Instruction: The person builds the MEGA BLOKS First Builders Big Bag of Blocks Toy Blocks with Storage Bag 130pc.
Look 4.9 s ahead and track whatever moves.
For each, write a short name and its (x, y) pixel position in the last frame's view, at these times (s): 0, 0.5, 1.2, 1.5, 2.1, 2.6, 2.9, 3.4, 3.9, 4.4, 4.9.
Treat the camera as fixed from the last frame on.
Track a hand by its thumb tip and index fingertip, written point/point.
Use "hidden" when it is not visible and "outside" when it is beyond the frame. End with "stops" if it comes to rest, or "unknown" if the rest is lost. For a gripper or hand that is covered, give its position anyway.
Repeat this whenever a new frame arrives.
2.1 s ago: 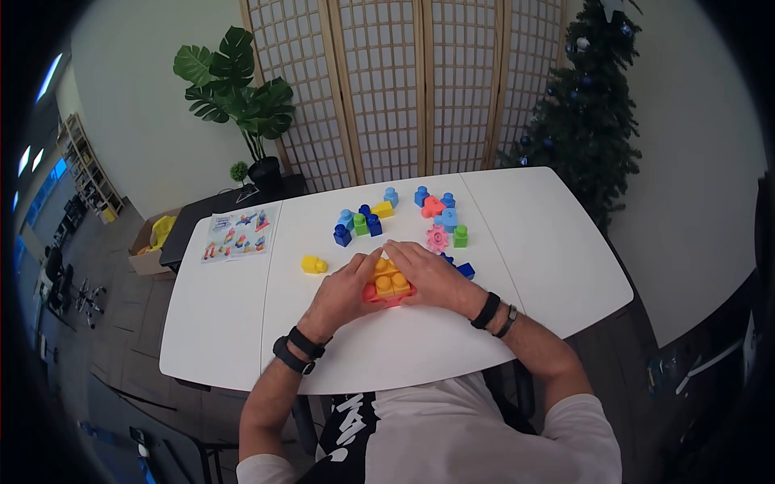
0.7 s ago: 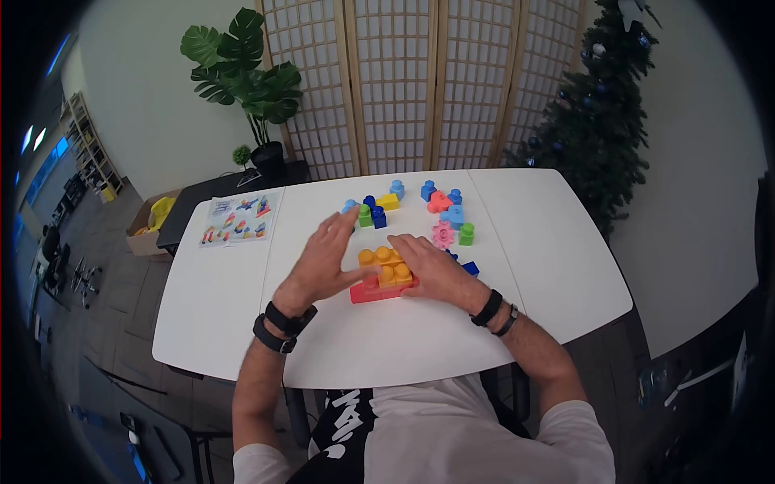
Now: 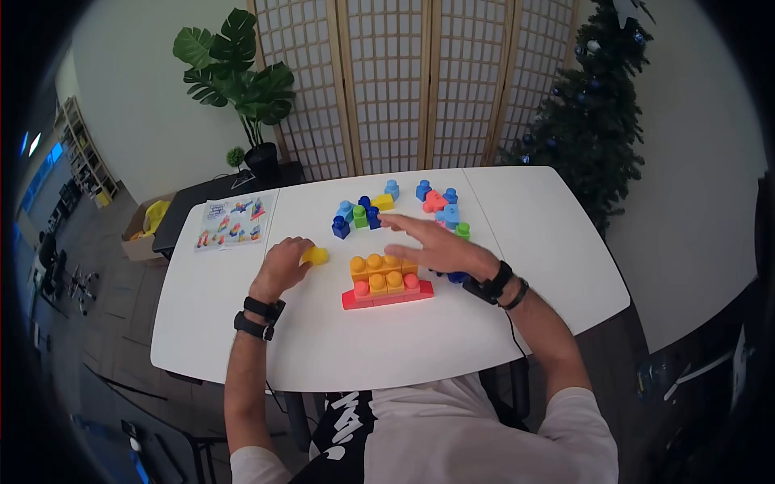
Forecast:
yellow single-stud block: (315, 257) (352, 250) (354, 258) stops
yellow single-stud block: (383, 202) (378, 203) (405, 238) (409, 250) stops
dark blue single-stud block: (340, 226) (340, 226) (340, 226) (340, 226) (340, 226) (340, 226) (340, 226) (341, 225) (336, 216) (375, 258) (376, 258)
dark blue single-stud block: (458, 277) (458, 277) (458, 277) (458, 277) (458, 277) (458, 277) (458, 277) (464, 275) (428, 224) (394, 256) (394, 257)
left hand: (304, 262)/(311, 245) (356, 263)/(353, 244) (358, 273)/(357, 249) (359, 274)/(356, 250) (363, 276)/(363, 257) (366, 278)/(366, 259) (341, 260)/(349, 236) (340, 232)/(339, 215) (335, 219)/(326, 201) (372, 265)/(372, 241) (375, 268)/(376, 244)
right hand: (387, 249)/(383, 214) (391, 207)/(381, 199) (408, 242)/(398, 219) (410, 260)/(403, 234) (405, 267)/(400, 241) (406, 272)/(397, 246) (434, 217)/(431, 199) (470, 283)/(461, 267) (428, 235)/(426, 210) (397, 265)/(395, 243) (396, 268)/(397, 246)

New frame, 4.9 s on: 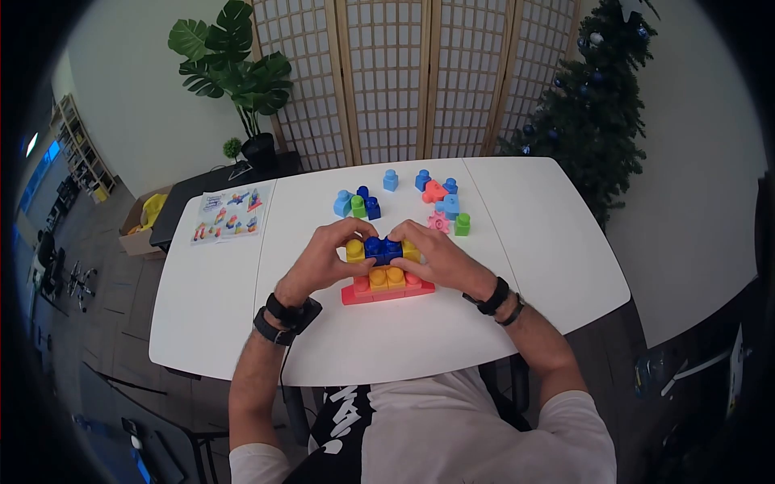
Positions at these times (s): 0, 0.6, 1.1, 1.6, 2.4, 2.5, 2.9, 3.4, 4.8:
green single-stud block: (358, 207) (358, 207) (358, 207) (358, 207) (358, 207) (358, 207) (358, 207) (362, 214) (347, 228)
dark blue gear piece: (439, 253) (439, 253) (439, 253) (440, 253) (431, 235) stops
left hand: (373, 261)/(374, 236) (385, 262)/(379, 236) (386, 289)/(379, 226) (378, 289)/(381, 235) (379, 289)/(381, 231) (379, 281)/(377, 225) (353, 211)/(348, 183) (375, 219)/(367, 199) (351, 236)/(354, 214)
right hand: (394, 260)/(396, 238) (393, 261)/(395, 237) (446, 198)/(439, 181) (445, 248)/(442, 244) (431, 223)/(431, 220) (433, 220)/(433, 216) (439, 211)/(438, 207) (434, 214)/(435, 211) (437, 209)/(437, 206)

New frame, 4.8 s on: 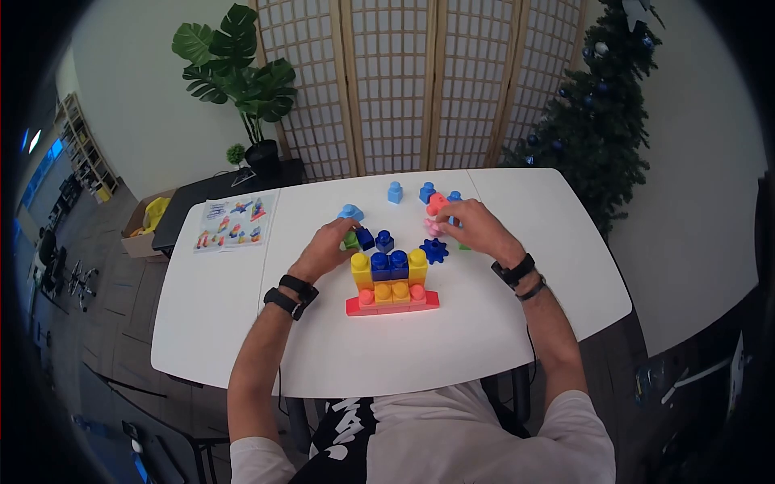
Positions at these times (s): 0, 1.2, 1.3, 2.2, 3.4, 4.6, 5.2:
green single-stud block: (351, 241) (356, 254) stops
green single-stud block: (465, 246) (432, 239) (422, 245) (419, 255) stops
dark blue single-stud block: (364, 238) (364, 238) (364, 238) (364, 238) (337, 214) (379, 256) (379, 255)
dark blue single-stud block: (384, 241) (384, 241) (384, 241) (384, 241) (404, 231) (398, 254) (399, 254)
left hand: (355, 249)/(358, 227) (363, 268)/(367, 235) (364, 272)/(367, 243) (353, 225)/(352, 207) (339, 219)/(327, 195) (385, 266)/(379, 246) (386, 267)/(375, 252)
right hand: (442, 224)/(442, 221) (436, 243)/(428, 221) (426, 251)/(416, 229) (394, 228)/(385, 219) (408, 228)/(405, 208) (397, 266)/(390, 238) (398, 269)/(390, 240)

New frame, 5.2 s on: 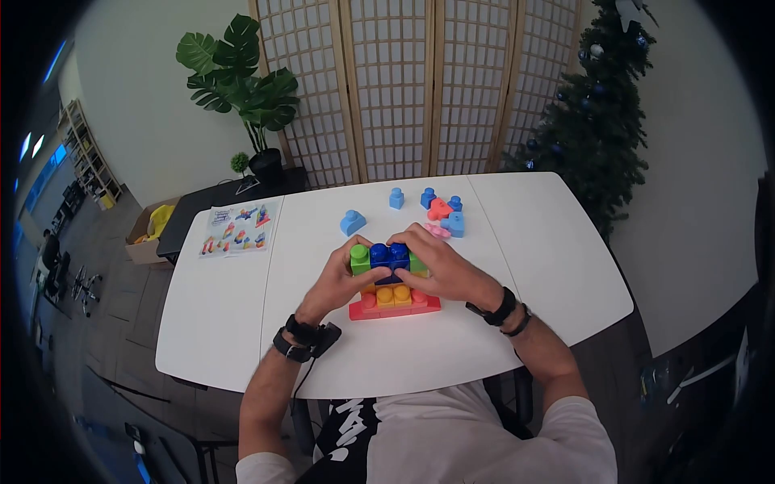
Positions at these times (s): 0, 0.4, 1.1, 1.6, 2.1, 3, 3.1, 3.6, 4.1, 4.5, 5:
wide rounded light blue block: (352, 223) (352, 223) (352, 223) (358, 227) (381, 216) (391, 241) (391, 241) (391, 241) (391, 241) (391, 241) hidden
medium blue single-stud block: (427, 197) (427, 197) (427, 197) (427, 197) (427, 197) (427, 197) (427, 197) (426, 193) (448, 182) (370, 187) (375, 242)
medium blue single-stud block: (455, 203) (455, 203) (455, 203) (455, 203) hidden hidden hidden hidden (460, 174) (402, 200) (403, 225)
left hand: (388, 269)/(377, 255) (389, 272)/(381, 256) (389, 273)/(379, 258) (389, 274)/(379, 257) (390, 274)/(379, 259) (323, 226)/(351, 211) (316, 222)/(348, 208) (302, 224)/(342, 213) (328, 214)/(336, 205) (376, 208)/(373, 179) (378, 261)/(378, 236)
right hand: (399, 271)/(391, 243) (405, 267)/(393, 226) (408, 215)/(401, 205) (371, 231)/(354, 215) (397, 221)/(385, 187) (433, 198)/(445, 177) (429, 197)/(441, 178) (422, 191)/(428, 185) (449, 170)/(455, 165) (378, 203)/(378, 177) (379, 240)/(386, 204)

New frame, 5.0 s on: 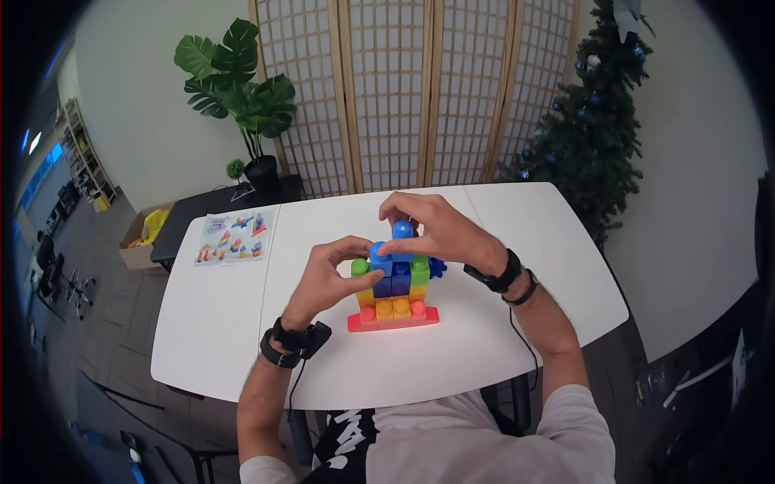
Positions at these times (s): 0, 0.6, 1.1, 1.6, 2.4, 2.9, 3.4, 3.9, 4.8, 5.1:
wide rounded light blue block: hidden hidden hidden hidden hidden hidden (375, 232) (386, 236) (390, 251) (391, 249)
medium blue single-stud block: (403, 238) (400, 256) (400, 259) (401, 259) (403, 266) stops
light blue single-stud block: (394, 209) (394, 209) (394, 209) (394, 209) (394, 209) (394, 209) (394, 209) (394, 209) (390, 199) (393, 190)
left hand: (378, 274)/(378, 249) (379, 279)/(378, 254) (381, 282)/(382, 258) (382, 283)/(383, 263) (368, 280)/(376, 255) (388, 274)/(396, 250) (370, 232)/(367, 223) (379, 235)/(378, 217) (386, 264)/(379, 241) (387, 268)/(381, 245)
right hand: (380, 253)/(387, 217) (383, 271)/(395, 243) (403, 249)/(405, 203) (396, 281)/(406, 257) (444, 208)/(440, 200) (427, 260)/(421, 246) (425, 253)/(422, 244) (424, 241)/(422, 233) (390, 198)/(389, 185) (405, 185)/(396, 158)

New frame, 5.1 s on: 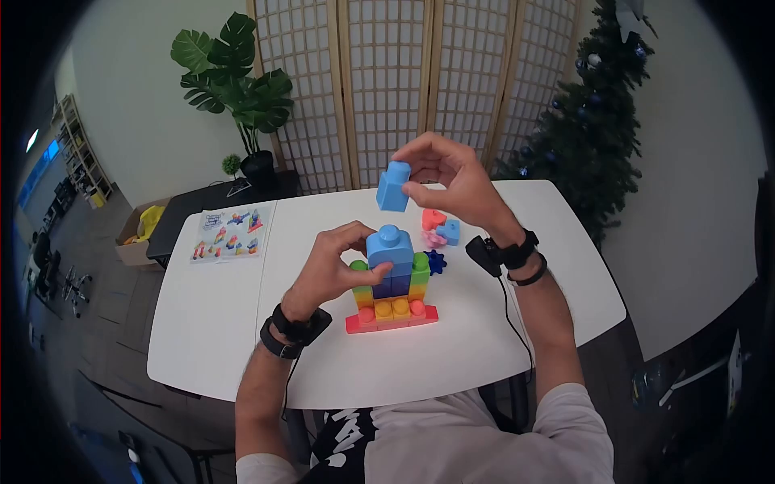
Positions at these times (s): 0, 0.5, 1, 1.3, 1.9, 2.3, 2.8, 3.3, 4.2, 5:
block structure with red and orange base: (391, 305) (391, 305) (391, 305) (391, 305) (353, 242) (353, 242) (351, 243) (352, 243) (354, 242) (356, 232)
wide rounded light blue block: (389, 247) (387, 251) (340, 185) stops
light blue single-stud block: (392, 188) (387, 223) (336, 159) stops
light blue block with side hole: (449, 231) (449, 231) (449, 231) (449, 231) (454, 237) (455, 238) (459, 237) (459, 240) (463, 243) (337, 244)
left hand: (386, 266)/(379, 243) (389, 270)/(382, 246) (375, 310)/(373, 260) (372, 335)/(375, 295) (343, 276)/(335, 244) (345, 273)/(334, 242) (345, 274)/(335, 241) (345, 275)/(336, 242) (344, 276)/(336, 244) (344, 277)/(333, 250)
right hand: (405, 183)/(396, 155) (397, 242)/(385, 206) (431, 206)/(425, 172) (445, 210)/(438, 194) (459, 231)/(456, 226) (459, 229)/(455, 228) (468, 226)/(463, 226) (460, 223)/(456, 224) (468, 227)/(469, 222) (345, 251)/(353, 250)

